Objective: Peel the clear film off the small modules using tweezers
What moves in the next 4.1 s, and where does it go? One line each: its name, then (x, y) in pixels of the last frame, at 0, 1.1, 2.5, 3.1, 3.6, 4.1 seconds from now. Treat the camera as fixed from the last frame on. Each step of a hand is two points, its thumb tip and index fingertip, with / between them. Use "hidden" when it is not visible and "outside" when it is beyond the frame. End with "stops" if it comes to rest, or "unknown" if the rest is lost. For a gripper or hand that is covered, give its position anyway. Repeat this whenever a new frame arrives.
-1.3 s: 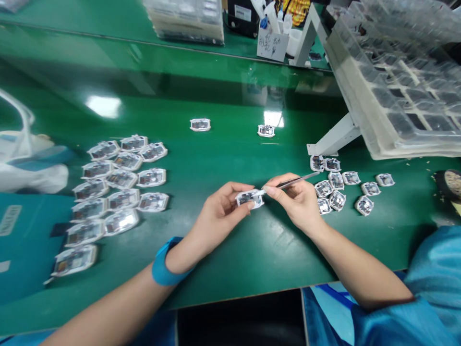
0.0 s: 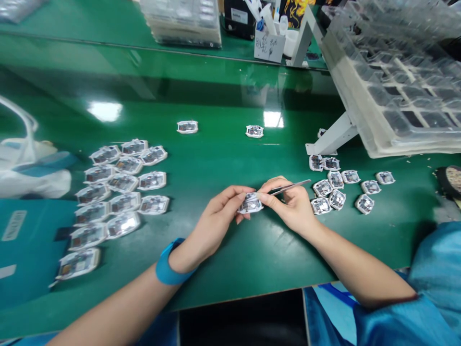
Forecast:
metal tweezers: (285, 187) (287, 184) (289, 186) (289, 207) (288, 201) (285, 192)
left hand: (248, 193)/(255, 194) (250, 201)/(257, 195) (246, 193)/(251, 196) (247, 191)/(248, 198) (249, 194)/(250, 200) (251, 197)/(250, 204)
right hand: (256, 195)/(259, 196) (261, 193)/(263, 192) (261, 190)/(262, 188) (257, 206)/(257, 207) (259, 202)/(258, 205) (257, 198)/(258, 198)

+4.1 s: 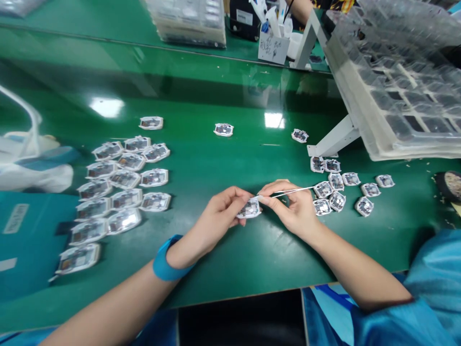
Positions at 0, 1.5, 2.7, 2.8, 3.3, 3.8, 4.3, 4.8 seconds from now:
metal tweezers: (287, 192) (284, 196) (269, 208) (268, 208) (295, 193) (288, 190) (284, 198) (288, 187)
small white electronic module: (249, 209) (248, 204) (228, 117) stops
small white electronic module: (223, 130) (223, 130) (202, 127) (201, 127) (237, 160) (254, 208) (250, 207) (247, 204)
left hand: (253, 197)/(251, 203) (251, 196)/(253, 197) (231, 130)/(216, 106) (218, 135)/(204, 113) (248, 167)/(234, 153) (264, 215)/(259, 195) (264, 212)/(260, 192) (252, 194)/(256, 192)
right hand: (259, 197)/(260, 198) (261, 198)/(260, 199) (252, 212)/(250, 210) (250, 212)/(249, 210) (271, 193)/(271, 191) (263, 194)/(263, 194) (260, 200)/(261, 199) (265, 191)/(265, 191)

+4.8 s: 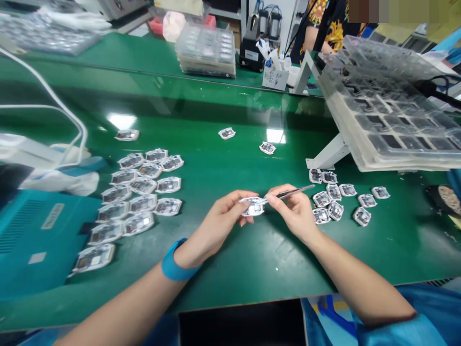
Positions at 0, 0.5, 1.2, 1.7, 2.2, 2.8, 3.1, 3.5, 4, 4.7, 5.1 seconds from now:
left hand: (256, 199)/(259, 199) (259, 205)/(258, 197) (262, 211)/(259, 199) (263, 210)/(259, 199) (263, 208)/(259, 199) (260, 206)/(260, 198) (259, 204)/(257, 198) (259, 200)/(258, 198) (255, 200)/(261, 199) (255, 206)/(261, 201) (256, 208)/(263, 201)

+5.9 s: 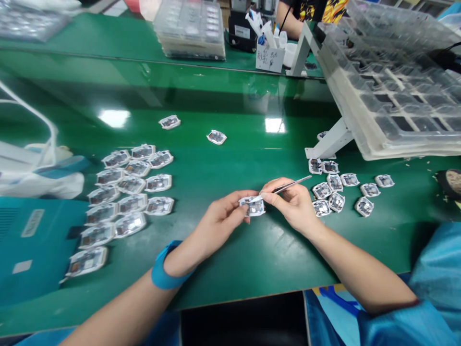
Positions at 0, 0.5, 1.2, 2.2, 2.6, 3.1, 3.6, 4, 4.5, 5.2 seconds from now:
metal tweezers: (285, 186) (289, 187) (289, 189) (290, 201) (287, 192) (287, 190) (287, 194) (286, 198) (285, 190) (284, 172)
small white electronic module: (252, 206) (244, 205) (247, 208) (244, 212) (245, 213) (245, 211) (250, 207) (249, 208) (248, 213) (233, 187)
left hand: (253, 204)/(260, 198) (245, 193)/(251, 196) (249, 194)/(254, 199) (250, 197)/(254, 202) (252, 201)/(254, 207) (253, 198)/(253, 205) (252, 199)/(254, 200) (252, 199)/(253, 199) (260, 214)/(255, 197) (249, 190)/(246, 178)
right hand: (261, 195)/(263, 195) (266, 190)/(267, 186) (261, 194)/(263, 192) (260, 205)/(260, 206) (260, 200)/(260, 199) (261, 198)/(261, 197) (261, 198)/(260, 199) (260, 199)/(259, 200) (262, 195)/(261, 195) (269, 172)/(270, 172)

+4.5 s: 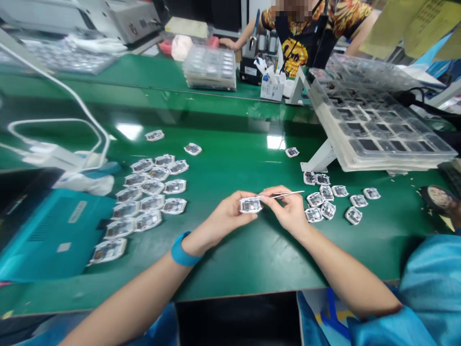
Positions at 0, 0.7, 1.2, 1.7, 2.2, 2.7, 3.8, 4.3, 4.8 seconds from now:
metal tweezers: (281, 194) (281, 181) (279, 185) (276, 189) (274, 189) (274, 197) hidden hidden hidden
small white electronic module: (251, 205) (238, 189) (232, 145) (230, 128) stops
small white electronic module: (192, 149) (192, 149) (192, 149) (188, 148) (184, 147) (274, 183) (294, 190) stops
small white electronic module: (292, 152) (292, 152) (292, 152) (292, 152) (292, 152) (292, 152) (267, 152) (262, 180) (258, 187)
small white electronic module: (353, 215) (353, 215) (353, 215) (353, 215) (353, 215) (353, 215) (353, 215) (341, 216) (332, 220)
left hand: (259, 213)/(256, 200) (251, 195)/(248, 185) (238, 150)/(232, 143) (198, 148)/(183, 133) (191, 142)/(184, 134) (281, 172)/(275, 162) (266, 166)/(256, 156) (263, 191)/(254, 181) (261, 198)/(251, 187)
right hand: (262, 197)/(261, 198) (268, 180)/(269, 181) (266, 184)/(265, 186) (263, 190)/(263, 191) (263, 189)/(262, 190) (261, 197)/(259, 196) (346, 189)/(337, 188) (354, 187)/(348, 181) (341, 191)/(335, 181)

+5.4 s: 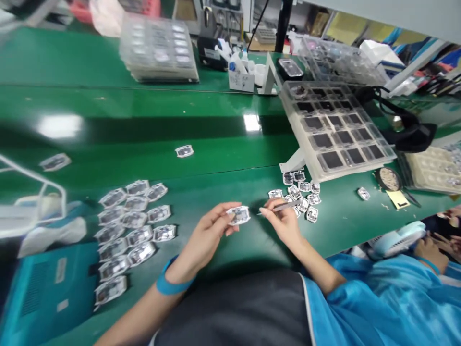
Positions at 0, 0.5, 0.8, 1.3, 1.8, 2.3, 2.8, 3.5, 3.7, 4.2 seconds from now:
metal tweezers: (279, 207) (270, 206) (264, 214) (270, 209) (270, 207) (269, 216) (270, 207) (272, 205) (272, 206) (270, 209)
left hand: (239, 213)/(242, 207) (246, 227)/(246, 218) (244, 226)/(245, 214) (241, 216)/(244, 212) (241, 216)/(244, 214) (242, 216)/(244, 213) (246, 224)/(243, 216) (246, 227)/(246, 215) (246, 227)/(245, 215) (245, 218)/(244, 212)
right hand: (263, 208)/(267, 212) (247, 213)/(250, 211) (242, 220)/(245, 219) (251, 215)/(253, 213) (251, 213)/(254, 211) (247, 222)/(250, 222) (249, 215)/(252, 212) stops

